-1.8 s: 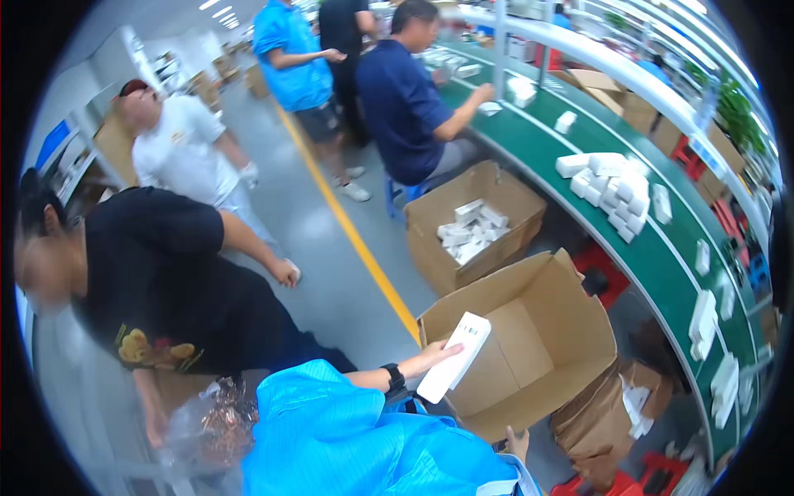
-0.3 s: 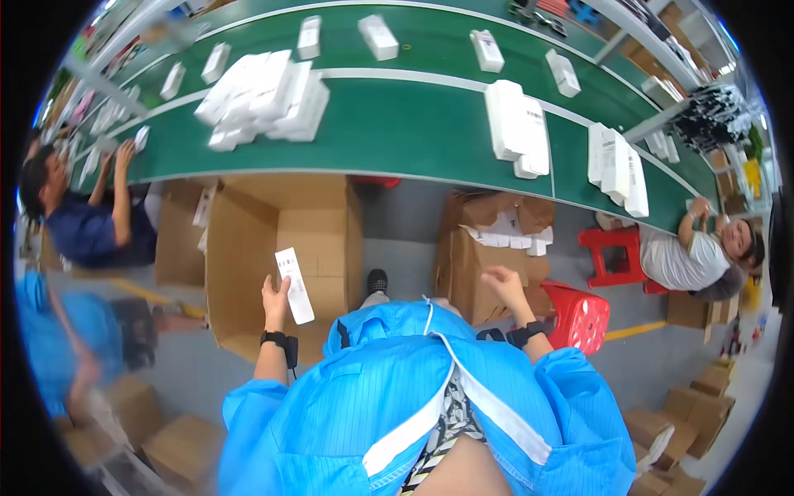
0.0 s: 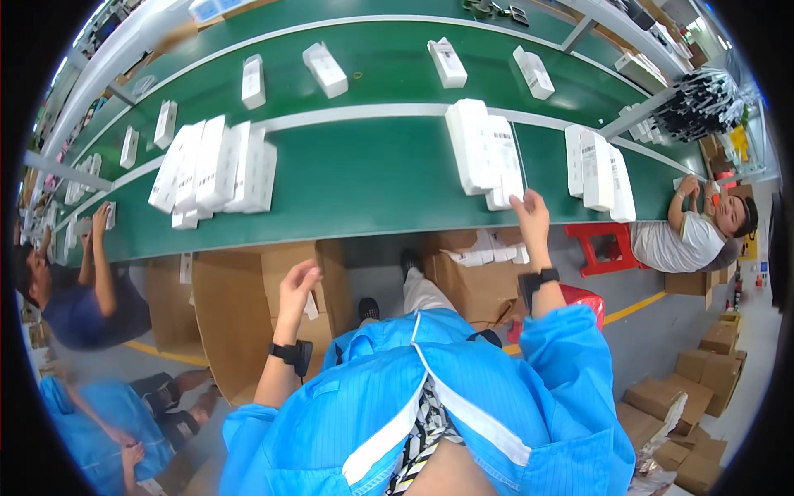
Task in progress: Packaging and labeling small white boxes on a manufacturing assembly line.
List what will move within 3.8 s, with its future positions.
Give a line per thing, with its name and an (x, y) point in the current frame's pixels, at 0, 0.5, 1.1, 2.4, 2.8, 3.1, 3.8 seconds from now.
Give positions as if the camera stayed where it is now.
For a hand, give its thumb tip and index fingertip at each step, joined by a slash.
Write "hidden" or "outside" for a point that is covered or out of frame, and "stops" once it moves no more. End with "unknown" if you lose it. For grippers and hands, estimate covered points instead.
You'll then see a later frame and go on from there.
stack of flat white box blanks: (486, 151) (457, 134) (432, 134) stops
small white box: hidden hidden (410, 126) (355, 152) (343, 174) (279, 281) hidden
small white box: hidden hidden hidden hidden hidden (437, 148) (391, 146)
right hand: (513, 198)/(528, 192) (445, 170)/(466, 166) (406, 149)/(402, 111) (336, 132)/(355, 87) (317, 151)/(324, 109) (438, 142)/(459, 127) (390, 148)/(399, 95)

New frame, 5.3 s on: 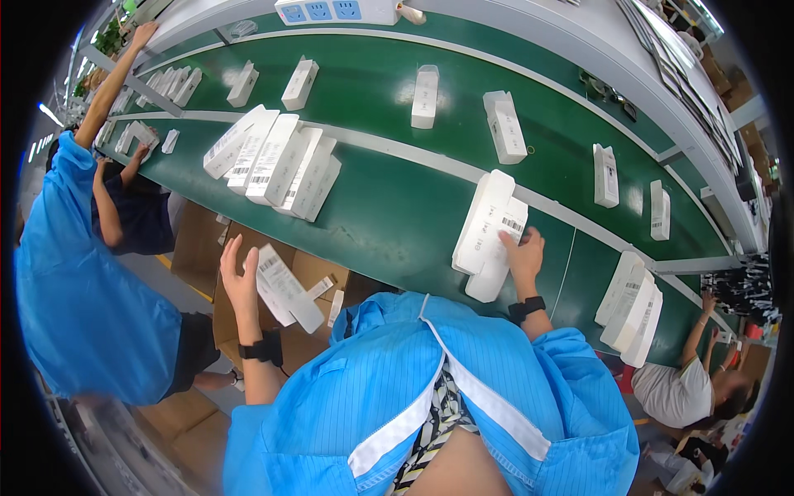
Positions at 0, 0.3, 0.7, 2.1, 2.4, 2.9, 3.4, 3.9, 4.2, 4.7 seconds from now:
small white box: (495, 232) (501, 219) (425, 208) (372, 254) (272, 283) hidden hidden hidden hidden hidden
small white box: hidden hidden hidden hidden (467, 231) (406, 226) (423, 237) (405, 246) (396, 246) (252, 276)
left hand: (251, 250)/(239, 236) (348, 221)/(343, 199) (412, 181)/(397, 142) (339, 218)/(346, 204) (234, 257)/(225, 246) (405, 202)/(397, 179) (414, 200)/(429, 191) (401, 189)/(400, 181) (378, 200)/(387, 190) (298, 228)/(295, 213)
right hand: (509, 232)/(531, 228) (504, 222)/(514, 223) (411, 235)/(449, 168) (354, 225)/(378, 174) (480, 225)/(508, 216) (411, 253)/(422, 248) (415, 227)/(439, 193) (394, 224)/(432, 177) (383, 215)/(415, 172) (497, 225)/(508, 231)

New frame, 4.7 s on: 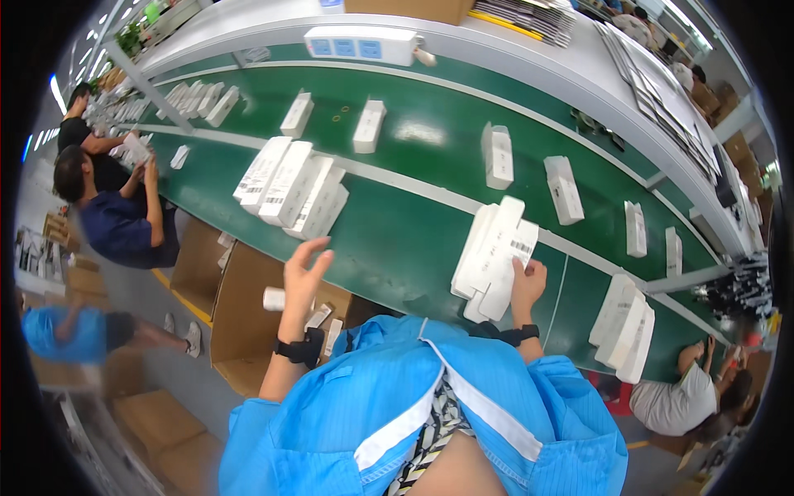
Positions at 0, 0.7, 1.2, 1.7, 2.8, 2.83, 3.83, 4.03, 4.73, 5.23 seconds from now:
small white box: (504, 257) (441, 256) (433, 278) (425, 274) hidden hidden hidden hidden hidden hidden
small white box: hidden hidden hidden hidden (443, 259) (440, 256) (362, 252) (298, 281) hidden hidden
small white box: hidden hidden hidden hidden hidden hidden hidden (482, 253) (401, 222) (393, 228)
left hand: (330, 255)/(327, 241) (419, 217)/(425, 191) (430, 228)/(430, 206) (409, 231)/(416, 220) (427, 214)/(445, 203) (423, 212)/(441, 207) (344, 207)/(344, 201) (296, 226)/(288, 219) (393, 191)/(387, 176) (384, 195)/(383, 178)
right hand: (517, 260)/(527, 266) (422, 269)/(471, 202) (427, 255)/(468, 209) (423, 246)/(451, 208) (431, 251)/(467, 206) (426, 250)/(459, 208) (435, 226)/(462, 196) (492, 257)/(513, 249) (392, 257)/(409, 204) (378, 262)/(402, 186)

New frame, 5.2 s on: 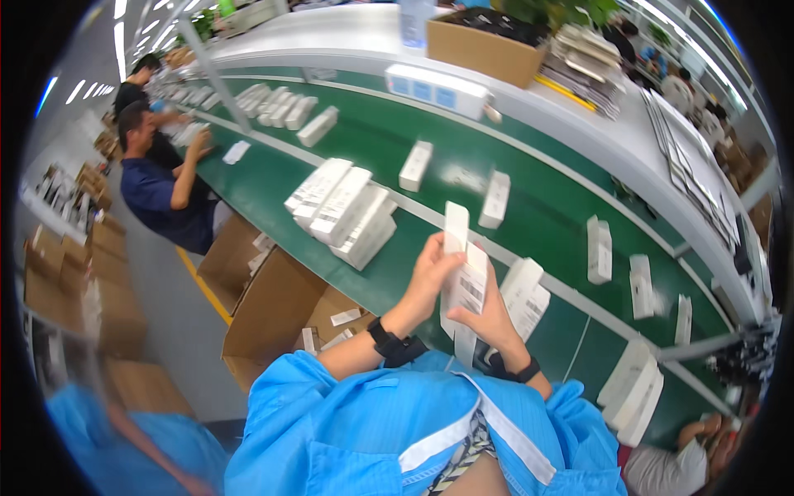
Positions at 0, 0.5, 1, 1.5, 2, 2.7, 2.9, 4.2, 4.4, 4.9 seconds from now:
small white box: (464, 285) (479, 305) (489, 317) (465, 316) (342, 306) hidden hidden hidden hidden hidden
small white box: hidden hidden hidden hidden (521, 311) (481, 281) (496, 299) (343, 303) (319, 313) hidden
small white box: hidden hidden hidden hidden hidden hidden hidden (520, 309) (528, 311) (479, 296)
left hand: (463, 253)/(461, 235) (472, 262)/(485, 265) (497, 266)/(497, 262) (480, 272)/(479, 271) (345, 264)/(343, 253) (487, 262)/(487, 241) (495, 266)/(502, 251) (345, 253)/(341, 251) (373, 269)/(370, 265) (480, 271)/(471, 242)
right hand: (446, 315)/(478, 247) (473, 297)/(495, 267) (487, 297)/(533, 261) (466, 289)/(506, 254) (528, 313)/(551, 313) (476, 301)/(518, 265) (492, 294)/(528, 260) (524, 303)/(554, 296) (531, 322)/(544, 325) (461, 313)/(492, 270)

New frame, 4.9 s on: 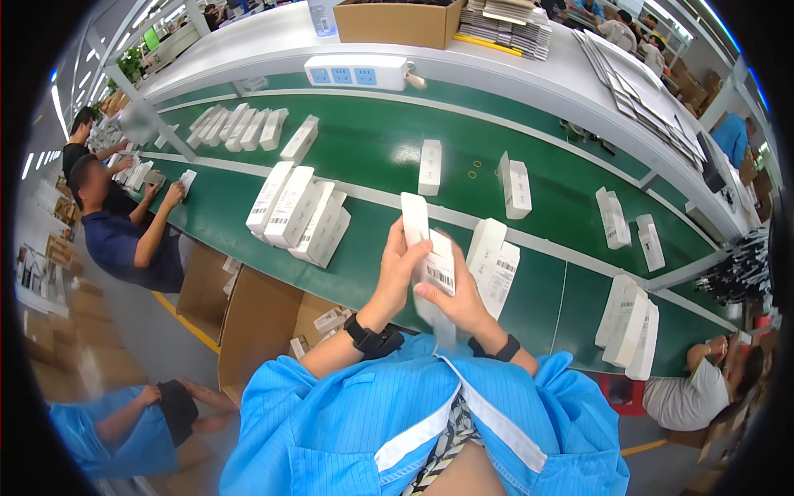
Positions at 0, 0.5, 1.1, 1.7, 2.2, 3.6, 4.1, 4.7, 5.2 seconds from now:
small white box: (433, 267) (427, 285) (428, 298) (413, 302) hidden hidden hidden hidden hidden
small white box: hidden hidden hidden hidden (506, 270) (422, 291) (422, 297) hidden hidden
small white box: hidden hidden hidden hidden hidden hidden hidden (503, 269) (435, 265)
left hand: (426, 241)/(415, 216) (408, 240)/(409, 226) (414, 244)/(413, 244) (389, 249)/(395, 247) (365, 271)/(365, 264) (420, 238)/(420, 231) (413, 241)/(420, 243) (357, 279)/(356, 269) (428, 238)/(420, 210)
right hand: (418, 287)/(440, 238) (415, 268)/(440, 235) (412, 269)/(444, 226) (415, 264)/(435, 228) (514, 277)/(523, 277) (416, 265)/(448, 215) (416, 263)/(442, 215) (515, 276)/(523, 277) (426, 283)/(448, 235)

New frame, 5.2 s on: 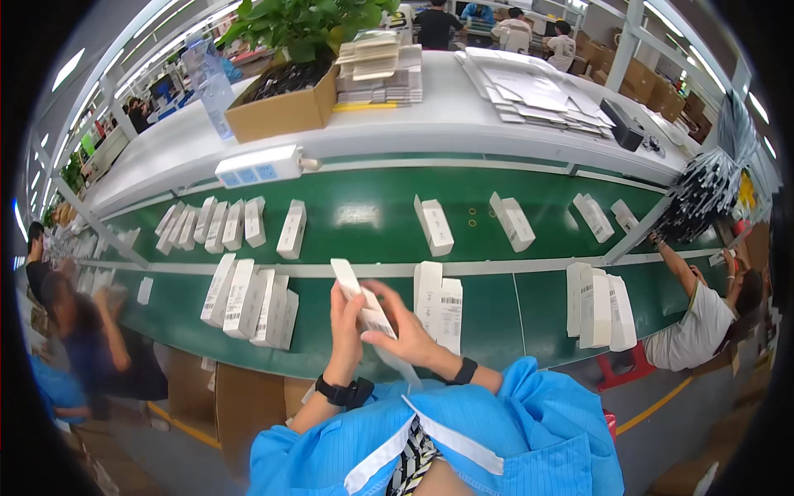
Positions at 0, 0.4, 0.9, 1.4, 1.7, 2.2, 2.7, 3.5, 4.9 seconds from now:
small white box: (372, 317) (380, 324) (370, 345) (364, 350) (266, 395) hidden hidden hidden hidden
small white box: hidden hidden hidden hidden (444, 306) (358, 323) (345, 313) (351, 314) (371, 335)
left hand: (359, 296)/(348, 273) (349, 295)/(365, 289) (348, 297)/(347, 291) (326, 312)/(329, 308) (254, 355)/(247, 347) (338, 295)/(321, 281) (335, 291)/(300, 270) (339, 291)/(313, 266) (352, 294)/(358, 295)
right hand: (367, 335)/(375, 288) (372, 313)/(376, 286) (360, 318)/(367, 275) (355, 314)/(361, 279) (453, 304)/(471, 287) (378, 332)/(382, 321) (338, 337)/(344, 268) (343, 346)/(350, 266) (352, 322)/(374, 269)

